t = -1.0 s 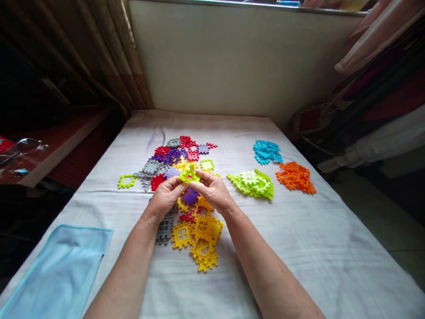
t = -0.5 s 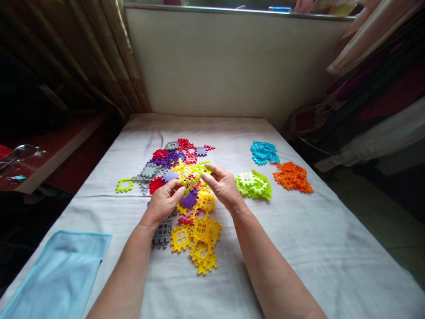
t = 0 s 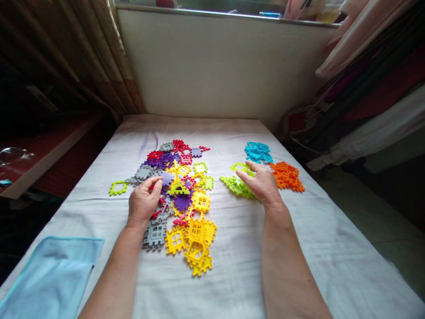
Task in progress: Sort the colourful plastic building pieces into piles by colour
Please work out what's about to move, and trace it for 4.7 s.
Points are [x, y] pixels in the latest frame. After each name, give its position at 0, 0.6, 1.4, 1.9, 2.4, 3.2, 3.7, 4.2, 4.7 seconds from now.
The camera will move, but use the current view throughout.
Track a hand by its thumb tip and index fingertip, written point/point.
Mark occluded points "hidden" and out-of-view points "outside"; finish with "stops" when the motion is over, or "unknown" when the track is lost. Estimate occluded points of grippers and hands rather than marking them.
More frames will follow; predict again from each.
lime green square frame piece: [242, 168] [249, 175] hidden hidden hidden hidden hidden hidden hidden
lime green triangle piece: [178, 187] [178, 187] [178, 187] [205, 182] [243, 172] hidden hidden hidden hidden
lime green square window piece: [207, 183] [207, 183] [207, 183] [207, 183] [207, 183] [207, 184] [207, 185] [226, 173] [243, 176]
left hand: [160, 182]/[161, 179] [140, 182]/[139, 176] stops
right hand: [236, 172]/[241, 164] [248, 178]/[251, 171] [184, 196]/[181, 185] [200, 181]/[198, 178] [247, 174]/[247, 172] [208, 187]/[206, 180] [208, 189]/[207, 181] [228, 177]/[229, 171] [245, 177]/[247, 173]

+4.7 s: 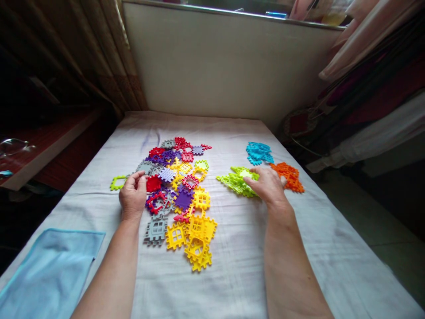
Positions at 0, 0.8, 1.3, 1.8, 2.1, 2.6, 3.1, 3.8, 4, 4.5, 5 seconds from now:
lime green square frame piece: [201, 166] [203, 168] [225, 169] [222, 168] [245, 177] hidden hidden hidden hidden hidden hidden
yellow arched frame piece: hidden [199, 173] [218, 171] [209, 175] [209, 175] [207, 175] [197, 177] stops
pile of lime green pieces: [239, 182] [239, 182] [239, 182] [239, 182] [239, 182] [239, 182] [240, 179] [223, 160] [219, 155] [223, 144] [224, 145]
right hand: [246, 176]/[249, 172] [210, 172]/[206, 172] [228, 173]/[227, 172] [225, 172]/[224, 173] [245, 178]/[244, 178] [209, 183]/[206, 178] [232, 190]/[249, 171] [216, 170]/[224, 157] [213, 165]/[219, 152] [216, 149]/[226, 140] [225, 157]/[236, 148]

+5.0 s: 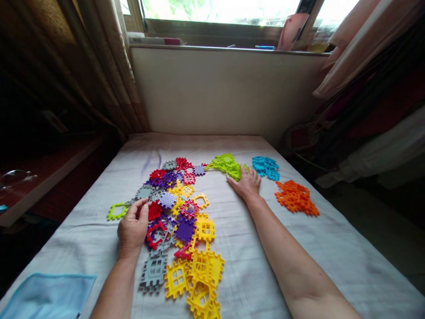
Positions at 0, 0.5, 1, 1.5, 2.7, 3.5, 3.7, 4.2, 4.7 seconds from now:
lime green square frame piece: [118, 211] [118, 211] [118, 211] [118, 211] [115, 212] [137, 193] [139, 198] [145, 213] [136, 216]
heap of mixed-colour pieces: [179, 219] [179, 219] [179, 219] [179, 219] [177, 221] [180, 240] [180, 238] [180, 240] [180, 231]
left hand: [145, 204]/[145, 199] [146, 204]/[146, 199] [146, 205]/[147, 199] [147, 205]/[148, 199] [135, 205]/[127, 197] [140, 181]/[137, 177] [151, 181]/[149, 179] [156, 234]/[148, 205] [186, 265]/[168, 233]
right hand: [229, 176]/[239, 166] [221, 171]/[226, 159] [217, 169]/[219, 163] [217, 169]/[218, 164] [163, 172]/[170, 167] outside/[198, 262] outside/[195, 265] outside/[205, 259] [214, 250]/[217, 225]

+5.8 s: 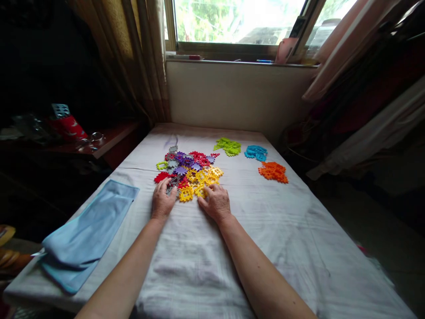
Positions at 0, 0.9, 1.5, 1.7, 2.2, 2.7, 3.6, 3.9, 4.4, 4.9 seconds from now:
yellow square frame piece: hidden [223, 187] [244, 181] [241, 182] [239, 180] [238, 181] [238, 181] [238, 181] [239, 183] [225, 171]
yellow square window piece: hidden [203, 201] [203, 201] [203, 201] [203, 201] [202, 201] [216, 192] [240, 183] [240, 183] [226, 170]
left hand: [173, 187]/[170, 179] [212, 181]/[212, 171] [218, 179]/[216, 174] [204, 177]/[200, 173] [169, 174]/[165, 169] [163, 173]/[163, 170] stops
right hand: [199, 197]/[203, 192] [221, 192]/[224, 185] [242, 184]/[246, 181] [239, 185]/[244, 181] [233, 186]/[232, 183] [202, 203]/[206, 194] [217, 198]/[218, 190] [236, 187]/[243, 183] [238, 188]/[245, 183] [225, 174]/[228, 171]

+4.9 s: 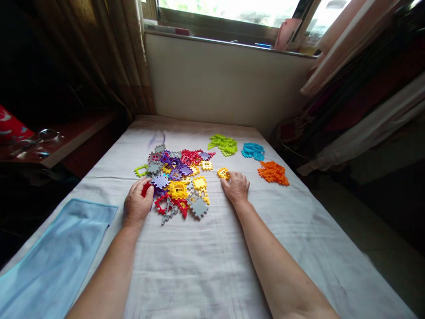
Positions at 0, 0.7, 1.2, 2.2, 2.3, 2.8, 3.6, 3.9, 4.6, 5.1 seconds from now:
grey solid square piece: [199, 207] [199, 207] [204, 206] [215, 197] [228, 190] [247, 188] [247, 191] stops
right hand: [223, 179]/[226, 175] [194, 219]/[197, 202] [198, 216]/[198, 200] [211, 205]/[211, 191] [223, 196]/[225, 185] [243, 190]/[248, 184] [243, 192]/[248, 186] [243, 192]/[247, 187] [195, 213]/[196, 195] [196, 211]/[194, 195]

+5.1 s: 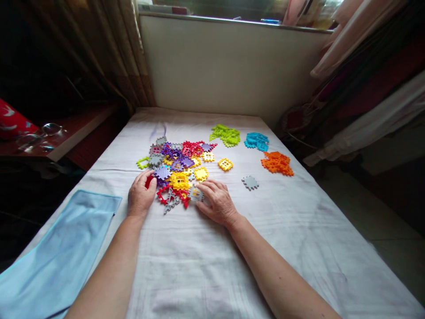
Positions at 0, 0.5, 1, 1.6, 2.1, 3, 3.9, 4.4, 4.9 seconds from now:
grey square window piece: [197, 194] [249, 177] [251, 181] stops
yellow solid square piece: [201, 174] [201, 174] [201, 174] [201, 174] [200, 173] [226, 162] stops
yellow triangle piece: [204, 186] [204, 186] [204, 186] [204, 186] [204, 186] [204, 186] [203, 185] [205, 178] [236, 159]
left hand: [153, 178]/[154, 172] [153, 178]/[154, 172] [153, 178]/[154, 172] [154, 178]/[154, 172] [154, 178]/[154, 172] [140, 160]/[142, 159] [147, 161]/[147, 159] stops
right hand: [197, 201]/[195, 186] [245, 180]/[253, 173] [248, 183]/[255, 177] [208, 176]/[212, 175] [196, 178]/[205, 168] [225, 165]/[232, 158] [200, 189]/[203, 181] [207, 182]/[206, 174] [234, 160]/[237, 159]

